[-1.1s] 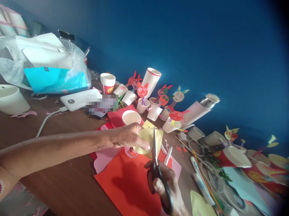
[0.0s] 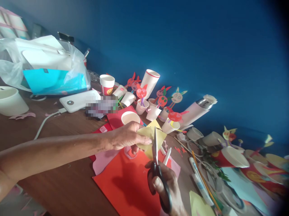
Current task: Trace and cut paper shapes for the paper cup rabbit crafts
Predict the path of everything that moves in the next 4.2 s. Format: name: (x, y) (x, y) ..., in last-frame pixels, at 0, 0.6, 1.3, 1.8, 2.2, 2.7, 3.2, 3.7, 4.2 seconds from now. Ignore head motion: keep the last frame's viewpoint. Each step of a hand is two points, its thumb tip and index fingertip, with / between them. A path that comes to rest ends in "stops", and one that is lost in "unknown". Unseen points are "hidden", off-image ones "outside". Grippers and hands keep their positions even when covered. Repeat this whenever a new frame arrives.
left hand: (154, 142)/(147, 146) (155, 142)/(150, 146) (159, 139)/(154, 143) (158, 139)/(155, 141) (158, 141)/(157, 143) (156, 142)/(154, 145) (156, 143)/(155, 145) (154, 144)/(153, 147) (155, 144)/(149, 145)
right hand: (152, 180)/(146, 169) (151, 178)/(147, 169) (155, 173)/(149, 165) (156, 175)/(149, 165) (155, 176)/(149, 165) (156, 176)/(149, 165) (156, 176)/(150, 166) (155, 177)/(149, 165) (156, 178)/(149, 167)

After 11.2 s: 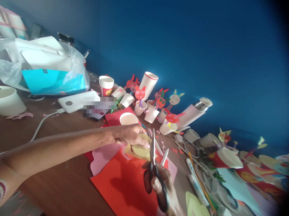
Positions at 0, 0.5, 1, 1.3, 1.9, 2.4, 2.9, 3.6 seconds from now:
black-handled scissors: (154, 167) (154, 168) (154, 167) (154, 167) (155, 166) (154, 166) (164, 161) (175, 155)
yellow paper square: (141, 150) (140, 150) (143, 152) (143, 152) (144, 155) (143, 155) (153, 147) (144, 156)
yellow paper circle: hidden hidden hidden hidden (141, 143) (140, 143) (143, 142) (153, 136)
left hand: (152, 147)/(145, 150) (149, 148)/(145, 148) (150, 146)/(145, 148) (150, 148)/(145, 149) (150, 145)/(146, 148) (148, 145)/(145, 147) (155, 143)/(148, 147) (155, 138)/(156, 142)
right hand: (152, 179)/(143, 167) (151, 181)/(144, 172) (151, 180)/(145, 171) (150, 179)/(144, 170) (152, 178)/(145, 171) (152, 179)/(145, 172) (158, 166)/(154, 163) (180, 161)/(176, 150)

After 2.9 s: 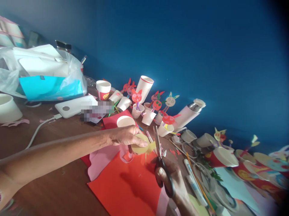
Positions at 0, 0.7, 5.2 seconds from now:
black-handled scissors: (161, 162) (172, 156) (178, 166)
yellow paper square: (149, 148) (141, 158) (171, 149)
yellow paper circle: (140, 144) (149, 138) (135, 189)
left hand: (151, 145)/(145, 149) (151, 139)/(153, 144) (134, 190)/(136, 185)
right hand: (155, 168)/(152, 164) (178, 162)/(173, 151) (186, 152)/(183, 151)

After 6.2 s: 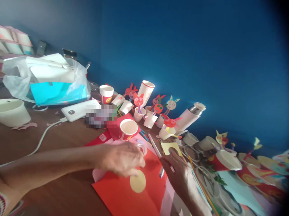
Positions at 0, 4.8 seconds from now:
large pink paper sheet: (99, 174) (149, 189)
right hand: (162, 160)/(160, 164) (171, 166)/(164, 162)

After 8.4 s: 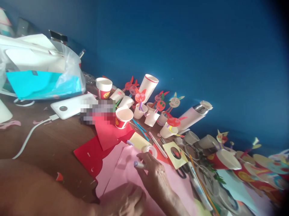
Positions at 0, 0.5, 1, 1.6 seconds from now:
white marker pen: (140, 165) (143, 166) (142, 172) (142, 180)

